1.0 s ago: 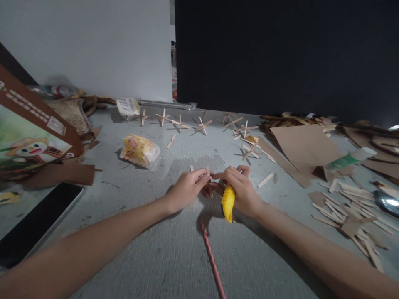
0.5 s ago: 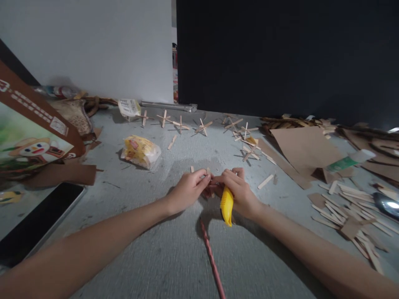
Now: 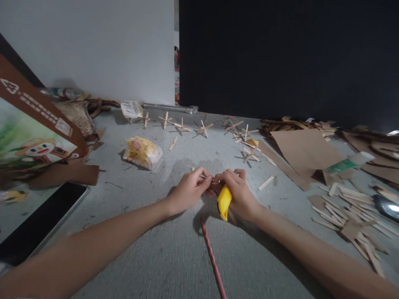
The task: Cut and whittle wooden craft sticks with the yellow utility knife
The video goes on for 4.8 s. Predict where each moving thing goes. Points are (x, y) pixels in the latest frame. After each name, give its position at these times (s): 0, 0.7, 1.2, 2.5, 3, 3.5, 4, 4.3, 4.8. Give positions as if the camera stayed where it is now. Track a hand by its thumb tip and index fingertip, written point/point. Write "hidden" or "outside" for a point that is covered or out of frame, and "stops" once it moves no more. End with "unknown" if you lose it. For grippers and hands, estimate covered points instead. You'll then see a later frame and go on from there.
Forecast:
yellow utility knife: (224, 200) (232, 185) (239, 196) (235, 192) (230, 189) (226, 191) (234, 190) (230, 196) (237, 194)
wooden craft stick: (211, 178) (219, 176) (212, 172) (213, 178) (213, 177) (212, 178) (213, 173) (211, 179) (211, 177)
left hand: (218, 176)/(210, 183) (219, 186)/(210, 187) (217, 174)/(210, 185) (213, 180)/(210, 190) (212, 179)/(209, 190) (208, 187)/(205, 193) (208, 180)/(203, 188) (210, 178)/(205, 187) (212, 174)/(206, 185)
right hand: (216, 184)/(214, 185) (221, 176)/(222, 177) (221, 174)/(221, 180) (220, 175)/(218, 178) (218, 175)/(217, 178) (217, 181)/(215, 180) (223, 173)/(219, 168) (215, 178)/(216, 182) (213, 180)/(216, 186)

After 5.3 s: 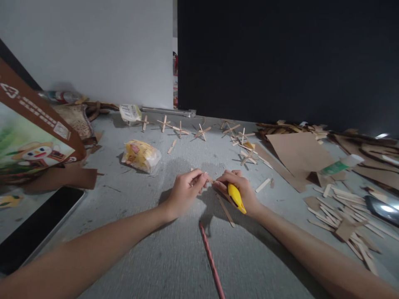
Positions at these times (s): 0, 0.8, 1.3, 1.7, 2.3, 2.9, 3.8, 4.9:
yellow utility knife: (235, 196) (230, 206) (250, 198) (246, 198) (241, 204) (239, 204) (238, 208) (236, 201)
wooden craft stick: (208, 179) (199, 172) (200, 172) (196, 169) (202, 172) (204, 172) (206, 174) (202, 172)
left hand: (208, 173)/(206, 186) (203, 167)/(196, 172) (205, 172)/(201, 167) (201, 167)/(197, 170) (206, 179)/(207, 166) (210, 184)/(207, 163) (208, 182)/(210, 168) (208, 182)/(207, 167)
right hand: (213, 182)/(216, 189) (215, 190)/(212, 192) (235, 185)/(226, 177) (228, 184)/(216, 176) (223, 188)/(212, 176) (221, 190)/(214, 183) (220, 191)/(213, 185) (219, 189)/(208, 180)

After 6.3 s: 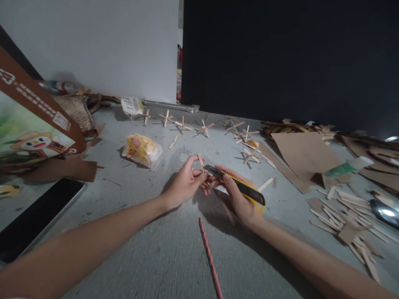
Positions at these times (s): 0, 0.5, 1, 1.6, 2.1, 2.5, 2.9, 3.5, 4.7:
yellow utility knife: (238, 186) (237, 201) (242, 193) (246, 192) (246, 191) (241, 185) (246, 189) (248, 185) (237, 205)
wooden craft stick: (202, 165) (204, 166) (204, 171) (203, 169) (200, 168) (210, 169) (215, 176) (208, 177) (208, 177)
left hand: (215, 172)/(206, 164) (214, 173)/(205, 171) (213, 174)/(204, 174) (207, 166)/(201, 173) (203, 164)/(203, 170) (213, 175)/(218, 174) (214, 186)/(217, 178) (216, 177)/(213, 179) (206, 168)/(202, 175)
right hand: (226, 175)/(215, 169) (220, 186)/(211, 177) (222, 183)/(214, 176) (227, 179)/(218, 174) (227, 177)/(219, 171) (224, 173)/(220, 164) (222, 173)/(222, 174) (231, 170)/(231, 164) (217, 184)/(217, 183)

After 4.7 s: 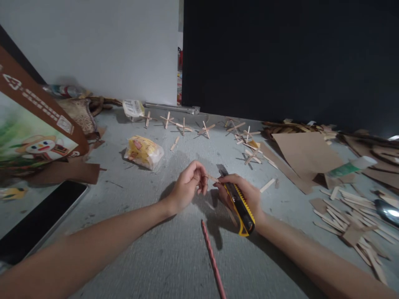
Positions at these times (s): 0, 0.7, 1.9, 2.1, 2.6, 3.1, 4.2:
yellow utility knife: (239, 206) (249, 201) (240, 205) (239, 206) (237, 207) (232, 211) (236, 208)
wooden craft stick: (209, 178) (200, 165) (206, 170) stops
left hand: (207, 169)/(204, 177) (212, 170)/(206, 174) (214, 182)/(213, 168) (213, 183)/(212, 171) (211, 182)/(210, 172) stops
right hand: (219, 185)/(219, 184) (228, 185)/(226, 173) (223, 190)/(214, 183) (223, 190)/(214, 184) (222, 191)/(214, 185) (220, 193)/(208, 185) (218, 191)/(212, 187)

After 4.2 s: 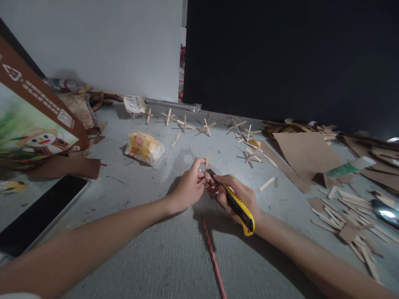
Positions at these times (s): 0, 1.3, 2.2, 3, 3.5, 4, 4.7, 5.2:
yellow utility knife: (236, 204) (241, 200) (243, 189) (223, 202) (232, 185) (233, 183) (235, 179) (236, 175)
wooden craft stick: (207, 168) (210, 166) (219, 172) (208, 163) (214, 167) (214, 168) (217, 172) (217, 172)
wooden craft stick: (231, 209) (231, 209) (231, 209) (232, 214) (217, 180) (216, 176) (219, 179) (219, 177)
left hand: (210, 180)/(209, 169) (219, 180)/(213, 165) (220, 184)/(223, 175) (211, 173)/(210, 168) (213, 177)/(216, 172) (212, 177)/(217, 173) (215, 181)/(222, 175) (214, 180)/(221, 174)
right hand: (219, 188)/(213, 183) (226, 177)/(223, 178) (224, 173)/(222, 180) (228, 208)/(230, 209) (224, 195)/(230, 201) (221, 189)/(232, 195) (219, 184)/(237, 193) (220, 184)/(233, 191)

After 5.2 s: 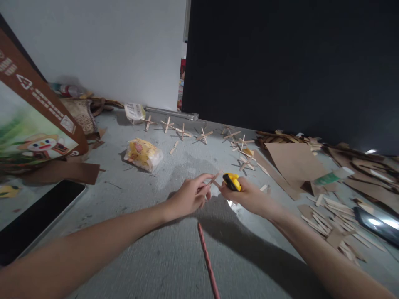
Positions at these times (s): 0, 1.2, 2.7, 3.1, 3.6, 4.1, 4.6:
yellow utility knife: (232, 183) (236, 192) (249, 204) (248, 207) stops
wooden craft stick: (214, 179) (216, 182) (211, 171) (211, 176) (213, 178) (212, 175) (212, 174)
left hand: (212, 187)/(218, 182) (216, 185)/(213, 192) (213, 175)/(206, 190) (213, 183)/(209, 195) (213, 184)/(209, 196) (206, 188)/(212, 193) (208, 187)/(212, 193)
right hand: (218, 191)/(230, 198) (221, 179)/(221, 181) (232, 188)/(223, 183) (228, 193)/(220, 185) (227, 191)/(220, 186) (225, 192)/(218, 184) (230, 191)/(217, 184)

